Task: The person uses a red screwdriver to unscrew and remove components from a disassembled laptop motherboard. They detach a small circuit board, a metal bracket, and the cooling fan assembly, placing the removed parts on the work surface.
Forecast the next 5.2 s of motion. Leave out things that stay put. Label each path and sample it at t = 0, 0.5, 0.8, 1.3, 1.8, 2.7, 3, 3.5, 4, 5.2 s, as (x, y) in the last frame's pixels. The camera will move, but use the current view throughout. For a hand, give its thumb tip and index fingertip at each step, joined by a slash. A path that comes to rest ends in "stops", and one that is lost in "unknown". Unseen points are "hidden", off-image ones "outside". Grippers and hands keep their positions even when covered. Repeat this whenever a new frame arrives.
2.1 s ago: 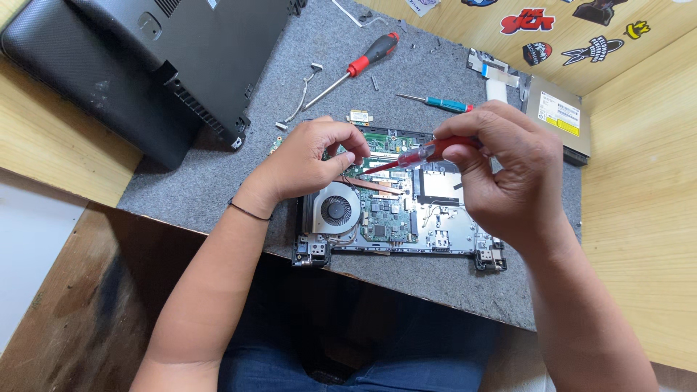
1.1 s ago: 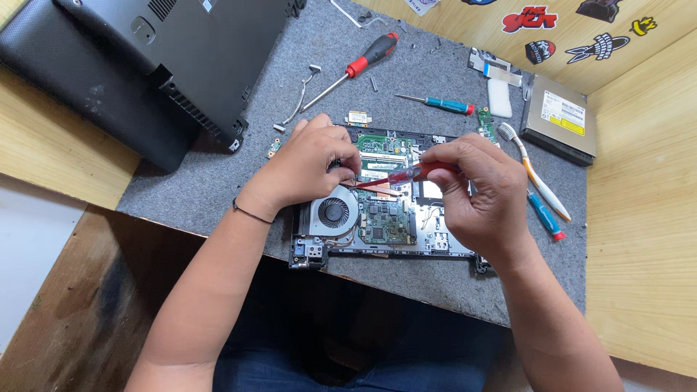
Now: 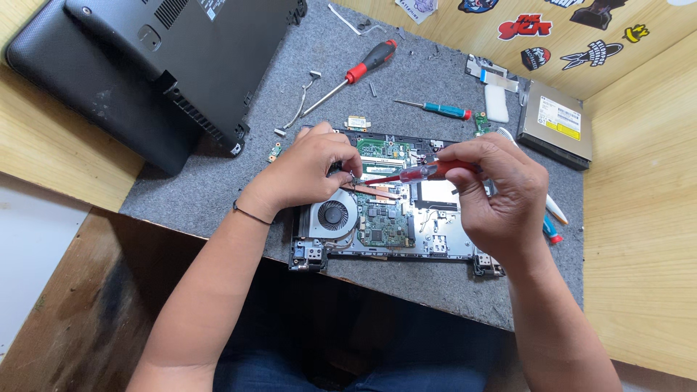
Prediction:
red screwdriver with translucent handle: (420, 173) (437, 157) (494, 131) (417, 201) (407, 218) (359, 247) (340, 251) (301, 266) (315, 238) (334, 244)
left hand: (352, 182)/(353, 179) (347, 160)/(343, 161) (222, 174)/(237, 169) (226, 179)/(226, 177) (217, 178)/(223, 176) (291, 285)/(285, 256) (285, 241)/(294, 225) (288, 244)/(298, 229) (346, 256)/(327, 232) (292, 241)/(296, 237)
right hand: (446, 160)/(437, 156) (483, 144)/(467, 138) (532, 141)/(519, 132) (439, 184)/(470, 143) (437, 200)/(465, 167) (367, 243)/(409, 197) (344, 252)/(380, 202) (304, 265)/(315, 224) (314, 241)/(304, 222) (354, 218)/(350, 227)

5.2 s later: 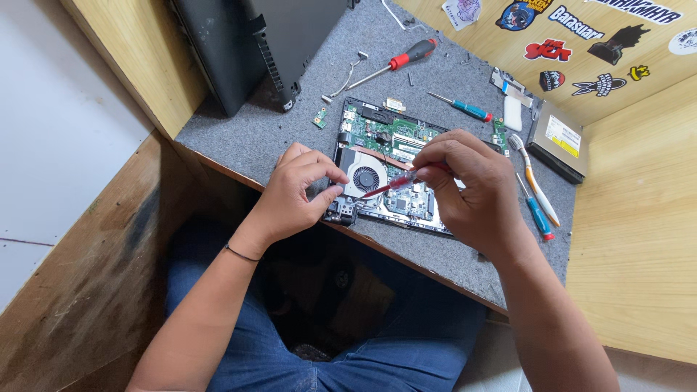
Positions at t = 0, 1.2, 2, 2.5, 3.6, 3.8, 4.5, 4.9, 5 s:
red screwdriver with translucent handle: (407, 177) (373, 176) (370, 179) (450, 140) (483, 95) (474, 96) stops
left hand: (341, 189)/(346, 186) (396, 189)/(384, 170) (390, 192)/(370, 179) (349, 205)/(355, 205) (359, 185)/(364, 185) (348, 177)/(356, 187) (339, 163)/(342, 166) (340, 170)/(342, 170) (340, 170)/(342, 170)
right hand: (421, 163)/(417, 169) (383, 157)/(403, 153) (380, 190)/(372, 173) (457, 133)/(459, 132) (492, 111)/(497, 103) (455, 95)/(454, 96) (400, 123)/(401, 115) (360, 191)/(361, 195) (360, 190)/(362, 196)

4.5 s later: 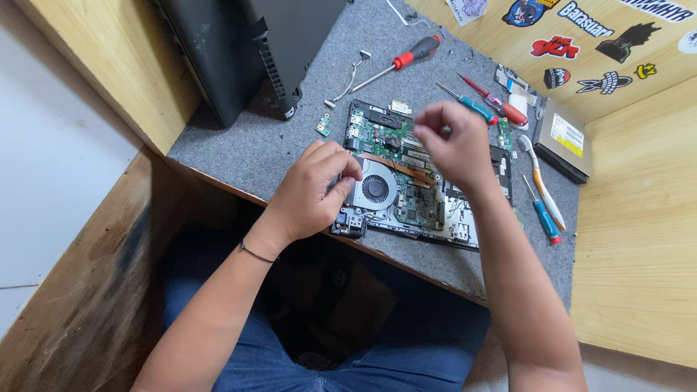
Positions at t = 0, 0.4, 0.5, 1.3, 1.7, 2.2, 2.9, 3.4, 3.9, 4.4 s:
red screwdriver with translucent handle: (493, 100) (493, 100) (493, 100) (493, 100) (493, 100) (493, 100) (493, 100) (502, 111) (466, 210) (473, 253)
left hand: (355, 178)/(358, 182) (355, 185)/(357, 185) (355, 185)/(357, 185) (359, 196)/(365, 189) (357, 202)/(366, 192) (371, 207)/(369, 203) (355, 203)/(358, 209) (350, 195)/(356, 201) (343, 193)/(355, 206) (364, 206)/(367, 203)
right hand: (414, 131)/(416, 123) (376, 207)/(377, 211) (376, 206)/(378, 212) (374, 203)/(375, 211) (376, 202)/(375, 211) (377, 195)/(383, 205) (485, 99)/(488, 98) (504, 110)/(508, 107) (481, 214)/(493, 194) (515, 226)/(517, 198)

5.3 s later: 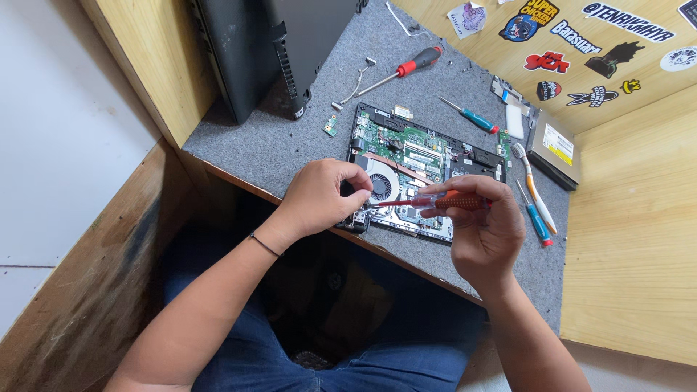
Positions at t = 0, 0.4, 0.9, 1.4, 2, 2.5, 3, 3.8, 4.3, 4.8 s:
red screwdriver with translucent handle: (429, 201) (424, 198) (385, 191) (345, 180) (305, 168) (347, 182) (357, 189) (383, 183) (383, 190) (517, 144)
right hand: (453, 208)/(456, 188) (455, 210)/(459, 189) (436, 196)/(437, 175) (424, 177)/(391, 186) (371, 187)/(387, 168) (384, 171)/(419, 177) (373, 173)/(418, 179) (409, 172)/(391, 189) (385, 185)/(408, 167) (540, 143)/(538, 145)

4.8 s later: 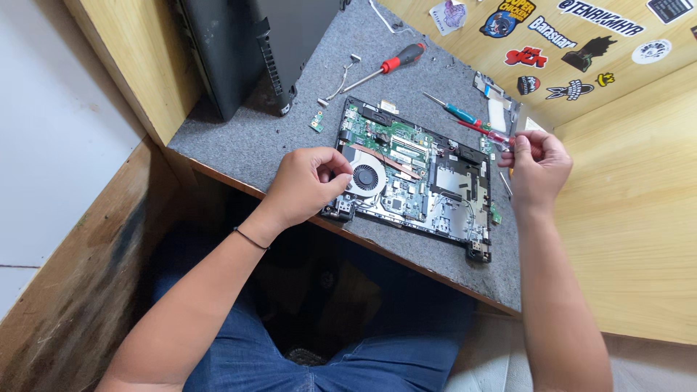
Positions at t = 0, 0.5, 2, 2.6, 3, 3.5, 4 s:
red screwdriver with translucent handle: (495, 136) (483, 119) (460, 129) stops
teal precision screwdriver: (453, 110) (453, 110) (453, 110) (453, 110) (453, 110) (452, 93) (493, 91)
left hand: (347, 179)/(351, 178) (333, 162)/(339, 157) (352, 196)/(357, 185) (353, 185)/(355, 193) (348, 189)/(350, 196) (349, 182)/(349, 191) (351, 178)/(340, 184)
right hand: (519, 136)/(517, 137) (473, 138)/(470, 131) (372, 193)/(375, 166) (372, 190)/(379, 168) (465, 121)/(467, 116) (451, 102)/(452, 94) (484, 85)/(487, 82)

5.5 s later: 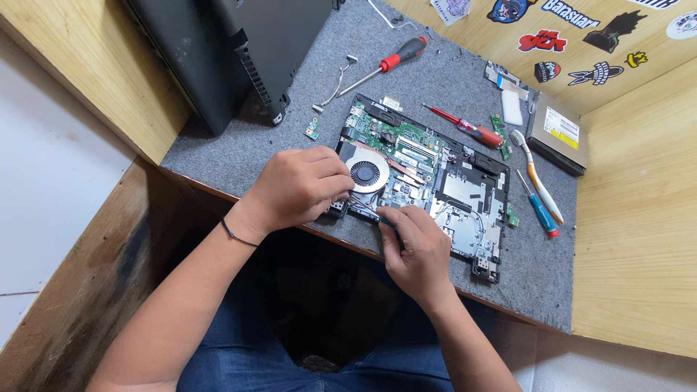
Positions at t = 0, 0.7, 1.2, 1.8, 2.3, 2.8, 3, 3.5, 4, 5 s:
red screwdriver with translucent handle: (464, 125) (464, 125) (464, 125) (464, 125) (464, 125) (464, 125) (464, 125) (464, 125) (464, 125) (509, 143)
teal precision screwdriver: (380, 218) (377, 213) (380, 214) (383, 222) (413, 227) (523, 104) (513, 111) (507, 118) stops
left hand: (351, 186)/(342, 189) (350, 185)/(346, 186) (351, 193)/(355, 186) (343, 196)/(368, 166) (350, 203)/(372, 160) (344, 187)/(351, 152) (345, 185)/(352, 153) (345, 187)/(353, 158) (348, 183)/(354, 162) (456, 109)/(474, 103)
right hand: (385, 223)/(377, 208) (382, 225)/(376, 210) (383, 224)/(376, 209) (385, 229)/(379, 213) (416, 234)/(404, 216) (520, 116)/(519, 98) (517, 129)/(514, 110) (548, 156)/(544, 148) (510, 148)/(514, 139) (521, 130)/(563, 106)

